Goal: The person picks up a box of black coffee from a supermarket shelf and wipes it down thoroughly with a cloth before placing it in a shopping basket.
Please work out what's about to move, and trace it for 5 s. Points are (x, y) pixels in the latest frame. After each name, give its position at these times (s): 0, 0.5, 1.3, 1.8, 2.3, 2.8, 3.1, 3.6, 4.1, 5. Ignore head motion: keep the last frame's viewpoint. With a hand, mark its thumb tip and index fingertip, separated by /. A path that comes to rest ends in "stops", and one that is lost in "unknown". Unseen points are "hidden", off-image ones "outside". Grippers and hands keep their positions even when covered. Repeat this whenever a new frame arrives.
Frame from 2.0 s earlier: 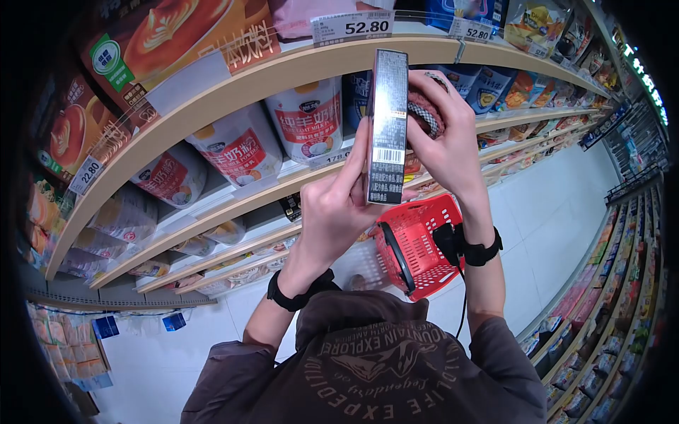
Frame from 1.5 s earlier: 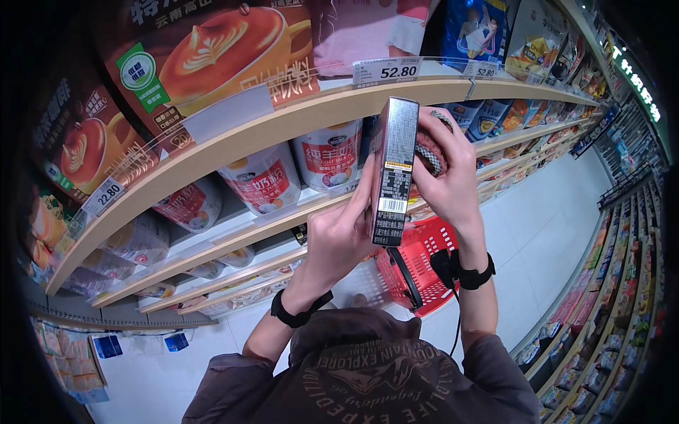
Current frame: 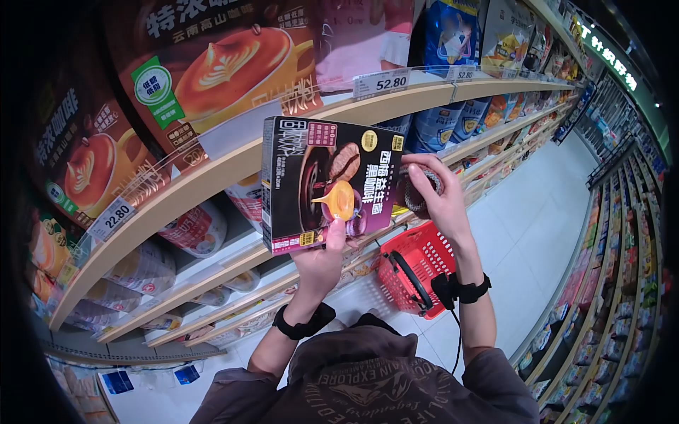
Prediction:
black and purple coffee box: (333, 183) (385, 172) (411, 177) (408, 166) (399, 159) (400, 158) (399, 163) (404, 163) (396, 185) (388, 194)
reddish-brown cloth with checkered trim: (421, 190) (467, 173) (477, 160) (466, 154) (463, 150) (463, 148) (466, 149) (466, 150) (457, 148) (375, 181)
left hand: (344, 222)/(331, 198) (351, 209)/(310, 183) (385, 196)/(362, 175) (386, 184)/(359, 160) (379, 185)/(351, 159) (383, 183)/(350, 156) (377, 188)/(345, 161) (383, 190)/(351, 162) (390, 215)/(373, 183) (386, 226)/(371, 202)
right hand: (415, 171)/(410, 155) (436, 191)/(435, 169) (458, 182)/(463, 150) (443, 176)/(446, 149) (438, 172)/(444, 143) (436, 170)/(442, 142) (441, 173)/(448, 142) (441, 174)/(448, 142) (443, 149)/(454, 122) (382, 212)/(369, 172)

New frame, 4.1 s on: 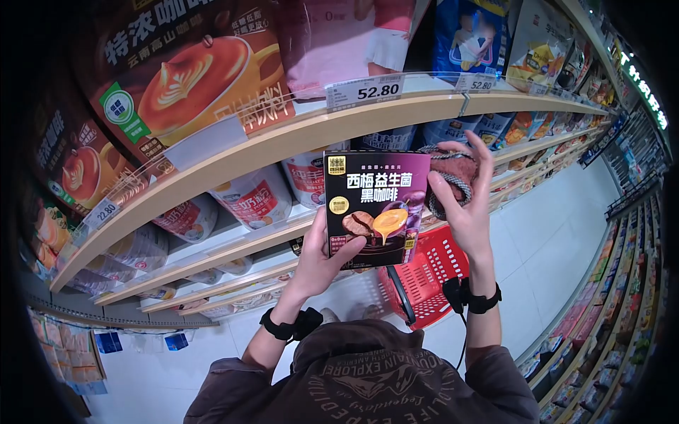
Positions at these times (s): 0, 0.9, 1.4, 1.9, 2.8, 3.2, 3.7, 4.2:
black and purple coffee box: (375, 208) (368, 214) (356, 225) (347, 235) (337, 234) (328, 231) (321, 220) (320, 220)
reddish-brown cloth with checkered trim: (449, 178) (345, 205) (322, 221) (308, 231) (355, 214) (355, 229) (348, 262) (317, 271)
left hand: (362, 240)/(350, 201) (359, 248)/(348, 220) (342, 259)/(332, 224) (332, 269)/(326, 241) (301, 247)/(315, 227) (290, 239)/(309, 226) (286, 233)/(306, 224) (277, 232)/(298, 222)
right hand: (431, 177)/(453, 145) (351, 237)/(334, 197) (330, 252)/(312, 216) (314, 259)/(295, 224) (343, 241)/(336, 206) (347, 257)/(336, 225) (350, 291)/(330, 263) (325, 296)/(301, 272)

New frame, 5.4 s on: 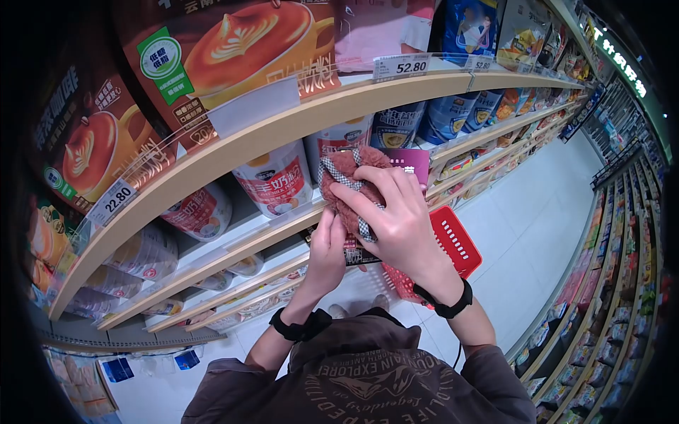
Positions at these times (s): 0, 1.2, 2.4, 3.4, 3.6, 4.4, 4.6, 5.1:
black and purple coffee box: (380, 204) (370, 197) (360, 198) (373, 198) (366, 207) (361, 205) (371, 217) (358, 202)
reddish-brown cloth with checkered trim: (355, 191) (357, 213) (394, 172) (431, 220) (405, 231) (380, 228) (407, 169) (371, 276)
left hand: (341, 216)/(349, 200) (326, 206)/(340, 195) (323, 209)/(338, 203) (347, 201)/(363, 194) (345, 202)/(368, 198) (339, 205)/(365, 203) (347, 209)/(370, 212) (342, 206)/(364, 202)
right hand: (362, 218)/(348, 185) (359, 236)/(346, 206) (383, 193)/(382, 165) (415, 224)/(417, 202) (395, 239)/(394, 217) (388, 247)/(370, 218) (400, 189)/(394, 159) (374, 294)/(360, 275)

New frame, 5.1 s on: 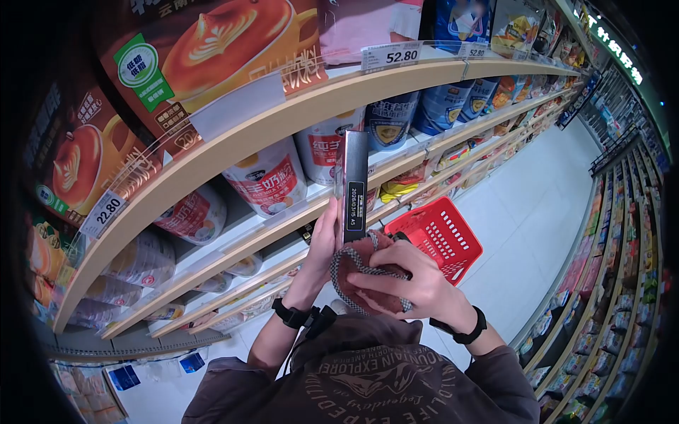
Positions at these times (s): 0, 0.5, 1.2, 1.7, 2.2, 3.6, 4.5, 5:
black and purple coffee box: (353, 198) (361, 197) (356, 212) (357, 222) (356, 217) (359, 201) (371, 224) (374, 235)
reddish-brown cloth with checkered trim: (368, 276) (364, 247) (391, 214) (385, 186) (381, 190) (422, 220) (401, 197) (414, 205)
left hand: (336, 203)/(359, 197) (322, 212)/(371, 203) (314, 220)/(358, 203) (336, 249)/(365, 219) (325, 233)/(355, 209) (311, 196)/(357, 181) (358, 209)/(370, 201) (364, 211)/(377, 208)
right hand: (372, 293)/(356, 275) (366, 265)/(353, 241) (389, 230)/(384, 206) (378, 191)/(379, 171) (376, 201)/(376, 179) (409, 219)/(410, 204) (398, 205)/(395, 185) (406, 214)/(403, 197)

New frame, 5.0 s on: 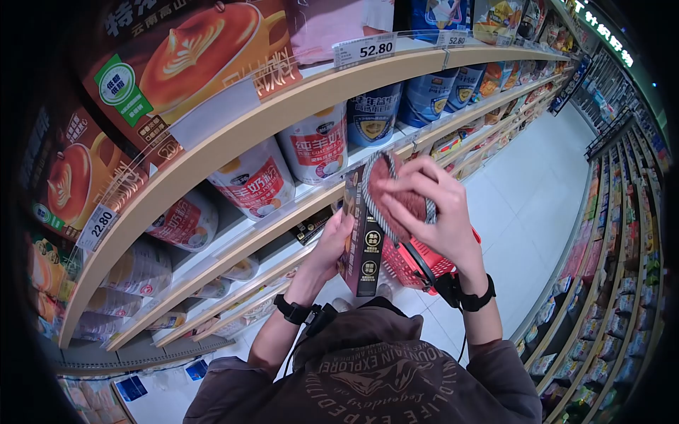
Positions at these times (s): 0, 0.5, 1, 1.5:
black and purple coffee box: (363, 231) (347, 211) (361, 203) (359, 212)
reddish-brown cloth with checkered trim: (396, 198) (396, 247) (434, 204) (380, 217)
left hand: (350, 208)/(364, 205) (333, 203)/(343, 195) (360, 223)/(349, 202) (357, 223)/(349, 201)
right hand: (389, 209)/(383, 191) (392, 255)/(384, 241) (420, 205)/(420, 184) (374, 236)/(362, 207)

